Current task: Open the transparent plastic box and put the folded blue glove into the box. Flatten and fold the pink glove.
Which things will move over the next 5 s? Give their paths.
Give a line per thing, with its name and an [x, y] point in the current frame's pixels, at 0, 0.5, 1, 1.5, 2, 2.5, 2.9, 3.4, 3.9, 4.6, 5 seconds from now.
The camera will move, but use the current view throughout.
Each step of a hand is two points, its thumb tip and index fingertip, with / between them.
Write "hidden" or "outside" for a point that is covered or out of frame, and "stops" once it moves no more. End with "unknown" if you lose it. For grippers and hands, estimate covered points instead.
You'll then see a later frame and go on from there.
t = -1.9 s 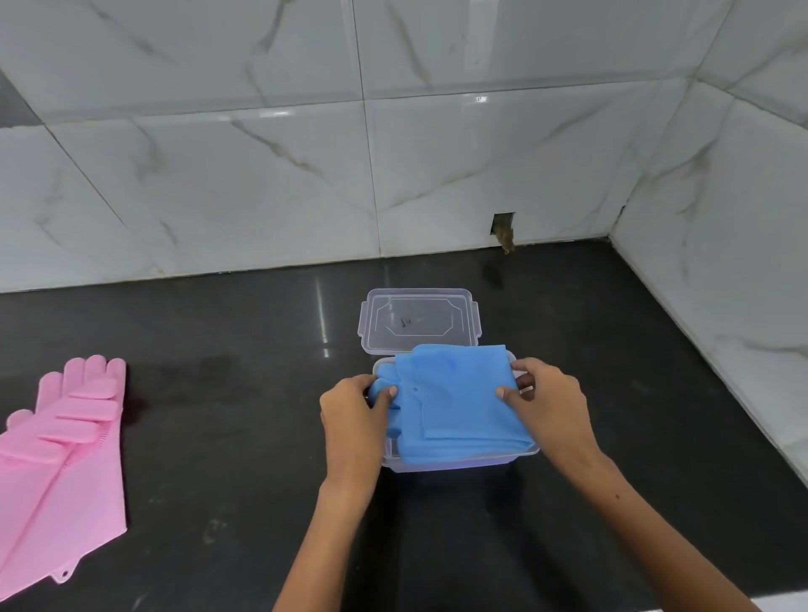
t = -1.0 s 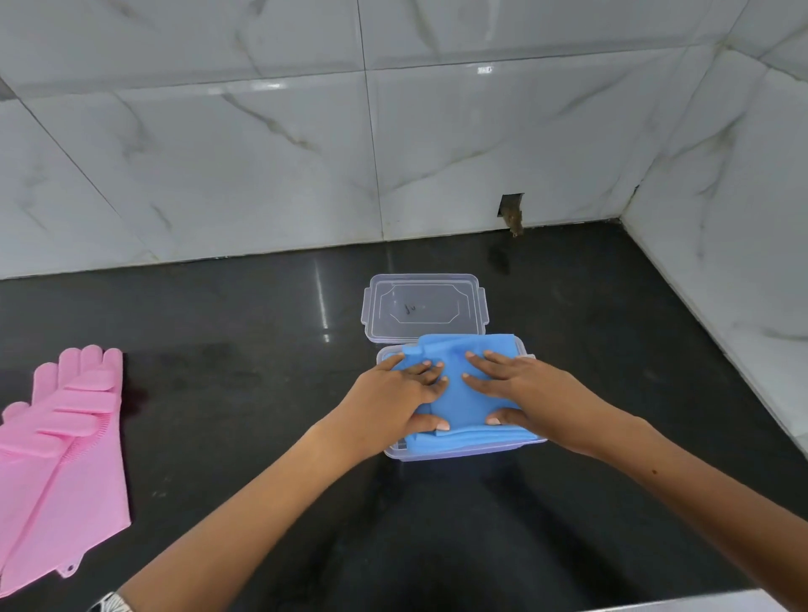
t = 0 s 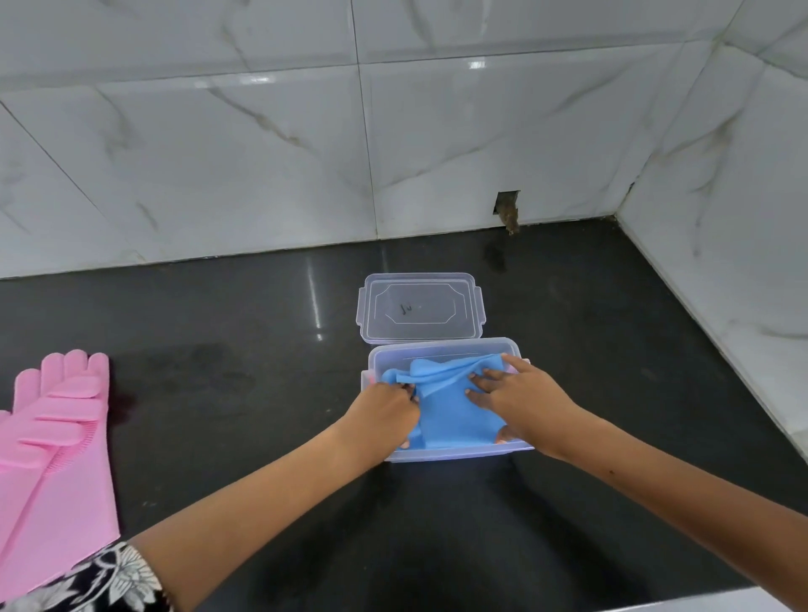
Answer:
pink silicone glove: [19, 480] [19, 480] [19, 480] [19, 480] [19, 480] [19, 480] [47, 485] [9, 485] [18, 478] [106, 459] [181, 448]
left hand: [407, 421]/[413, 388] [435, 409]/[425, 390] [430, 432]/[433, 374] [391, 366]/[397, 338] [183, 445]/[193, 419] [4, 498]/[11, 467] outside outside outside [61, 415]/[63, 405] [142, 408]/[145, 401]
right hand: [490, 432]/[460, 384] [476, 411]/[460, 382] [481, 428]/[455, 368] [458, 361]/[450, 333] [225, 419]/[223, 406] [80, 477]/[84, 455] [60, 451]/[52, 428] [62, 375]/[52, 372] [68, 423]/[83, 436] [154, 387]/[152, 397] [224, 436]/[244, 428]

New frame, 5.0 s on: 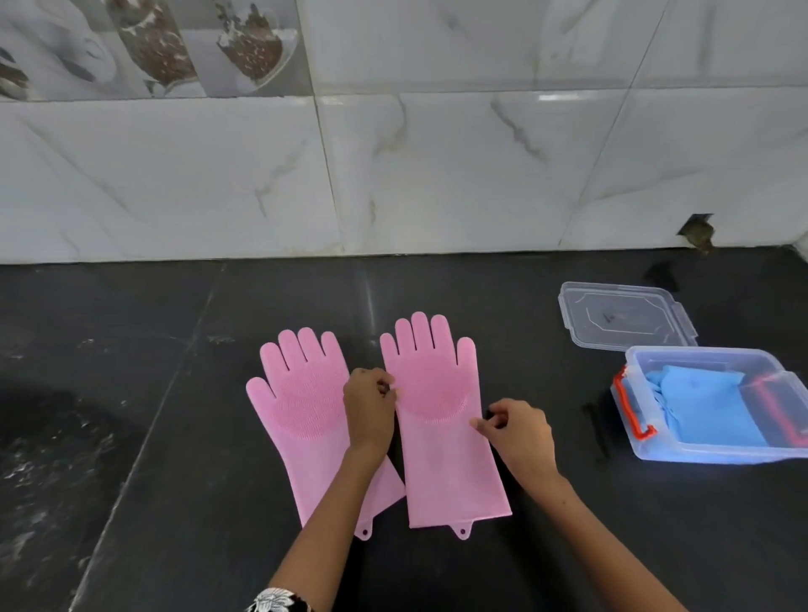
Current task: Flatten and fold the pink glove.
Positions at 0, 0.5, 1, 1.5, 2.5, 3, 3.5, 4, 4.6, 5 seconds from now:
pink silicone glove: [442, 425] [433, 431] [423, 439] stops
pink silicone glove: [318, 429] [318, 429] [318, 429] [321, 436] [337, 400] [497, 387] [511, 416] [520, 424] [525, 438] [526, 431]
left hand: [393, 385]/[395, 379] [383, 392]/[390, 389] [369, 401]/[378, 398] [269, 413]/[263, 402] [275, 353]/[272, 340] [442, 303]/[446, 286] [455, 385]/[463, 376] [459, 370]/[466, 361] [518, 422]/[517, 373] [526, 414]/[521, 364]
right hand: [474, 419]/[486, 413] [471, 435]/[468, 427] [467, 444]/[462, 436] [364, 404]/[367, 394] [384, 373]/[380, 357] [532, 342]/[530, 316] [551, 462]/[573, 456] [589, 467]/[592, 462] [560, 424]/[563, 417] [567, 417]/[566, 409]

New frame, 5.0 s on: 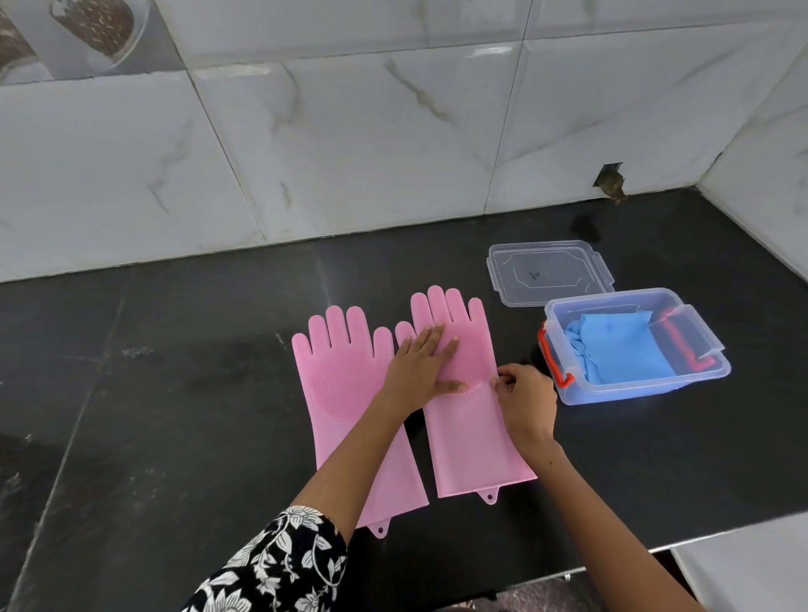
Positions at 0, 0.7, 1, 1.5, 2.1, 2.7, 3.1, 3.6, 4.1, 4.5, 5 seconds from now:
pink silicone glove: [353, 416] [353, 416] [353, 416] [350, 424] [344, 439] [288, 471] stops
pink silicone glove: [465, 396] [466, 397] [465, 395] [462, 396] [463, 397] [462, 394] [463, 399] [365, 422] [366, 421] [361, 420] [359, 420]
left hand: [461, 380]/[453, 332] [459, 385]/[453, 341] [396, 461]/[387, 417] [390, 505]/[393, 512] [408, 460]/[409, 453] [502, 352]/[488, 345] [474, 331]/[467, 317] [317, 388]/[317, 388] [322, 371]/[316, 369] [304, 376]/[301, 376] [301, 380]/[298, 380]
right hand: [499, 377]/[498, 369] [497, 386]/[504, 377] [508, 442]/[520, 425] [518, 457]/[522, 440] [527, 450]/[541, 438] [516, 461]/[526, 453] [515, 448]/[513, 440] [330, 508]/[330, 483] [402, 352]/[410, 358] [384, 337]/[382, 339] [383, 357]/[393, 366]

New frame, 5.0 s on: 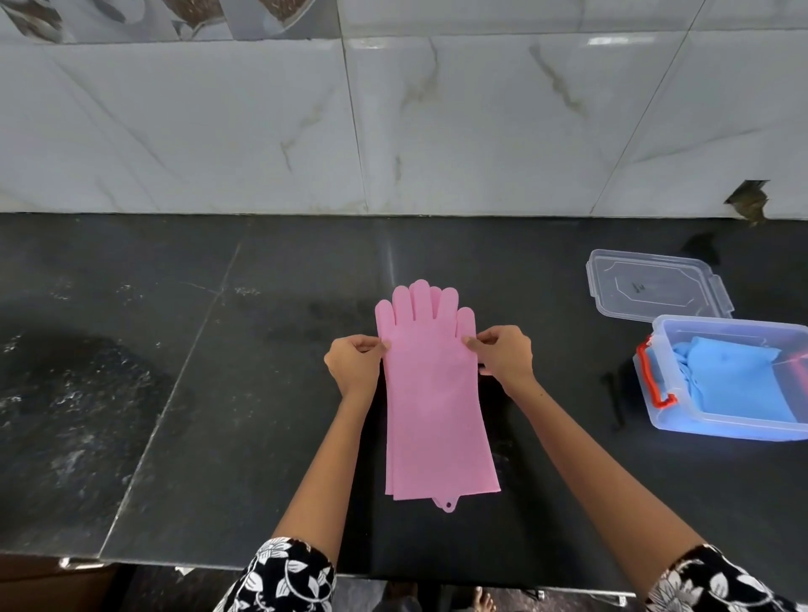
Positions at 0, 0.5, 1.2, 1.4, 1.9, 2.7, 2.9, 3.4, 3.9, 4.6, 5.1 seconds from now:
pink silicone glove: [433, 394] [435, 393] [435, 394] [433, 395] [436, 396] [432, 392] [431, 393] [431, 412] stops
left hand: [387, 344]/[384, 344] [413, 441]/[400, 445] [404, 436]/[399, 443] [396, 439]/[394, 445] [399, 379]/[387, 371] [390, 291]/[387, 297] [389, 291]/[384, 290] [411, 314]/[408, 311] [399, 310]/[396, 308] [406, 475]/[385, 481] [383, 476]/[374, 483]
right hand: [467, 339]/[475, 350] [478, 457]/[481, 454] [485, 459]/[487, 456] [480, 464]/[482, 459] [477, 377]/[482, 374] [445, 281]/[446, 285] [453, 292]/[452, 291] [471, 330]/[470, 327] [469, 329]/[469, 327] [479, 475]/[482, 463] [468, 485]/[476, 478]

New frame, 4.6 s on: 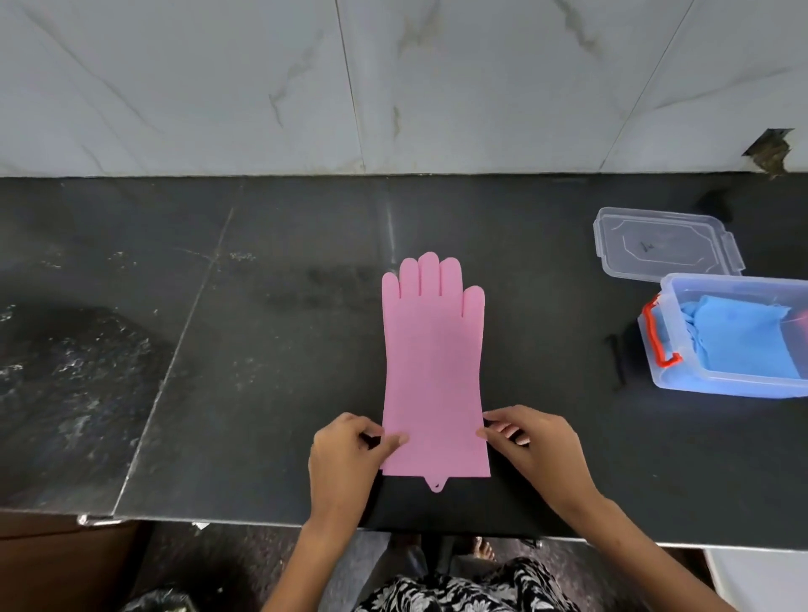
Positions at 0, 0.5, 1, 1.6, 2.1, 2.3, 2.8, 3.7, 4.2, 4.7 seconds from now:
pink silicone glove: [432, 371] [432, 371] [432, 371] [431, 374] [435, 312] [436, 313] [437, 312] [436, 305] stops
pink silicone glove: [433, 370] [430, 372] [432, 373] [431, 373] [435, 311] [436, 310] [437, 309] [436, 303] stops
left hand: [408, 435]/[387, 441] [386, 436]/[377, 443] [375, 408]/[380, 402] [366, 413]/[398, 397] [390, 330]/[391, 332] [393, 332]/[399, 335] [407, 312]/[400, 311] [396, 297]/[409, 282] [414, 288]/[418, 281] [415, 278]/[438, 260]
right hand: [481, 434]/[483, 423] [469, 444]/[477, 437] [495, 400]/[481, 384] [486, 408]/[463, 398] [480, 331]/[477, 331] [479, 330]/[477, 326] [464, 312]/[472, 310] [460, 298]/[472, 284] [449, 297]/[451, 282] [458, 354]/[438, 335]

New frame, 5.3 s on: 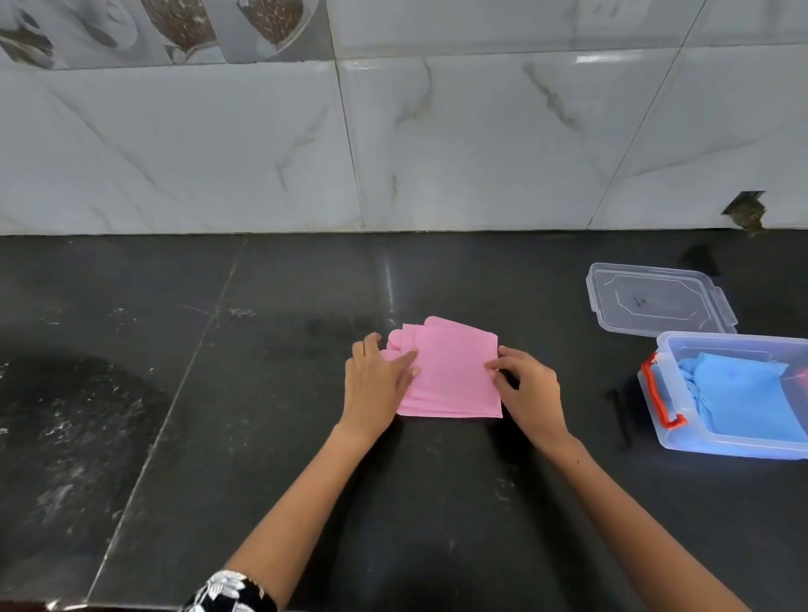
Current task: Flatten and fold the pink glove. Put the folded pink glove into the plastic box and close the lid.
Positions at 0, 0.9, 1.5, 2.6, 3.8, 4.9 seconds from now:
pink silicone glove: [444, 371] [443, 371] [443, 373] [720, 376] [768, 394] [736, 397]
pink silicone glove: [444, 368] [443, 369] [443, 371] [721, 371] [768, 390] [736, 393]
left hand: [412, 366]/[412, 346] [417, 377]/[405, 358] [414, 385]/[401, 356] [678, 371]/[654, 327] [756, 422]/[713, 351] [682, 379]/[705, 351]
right hand: [500, 374]/[488, 366] [481, 369]/[494, 342] [481, 374]/[490, 344] [792, 368]/[785, 328] outside/[785, 375] [786, 424]/[758, 368]

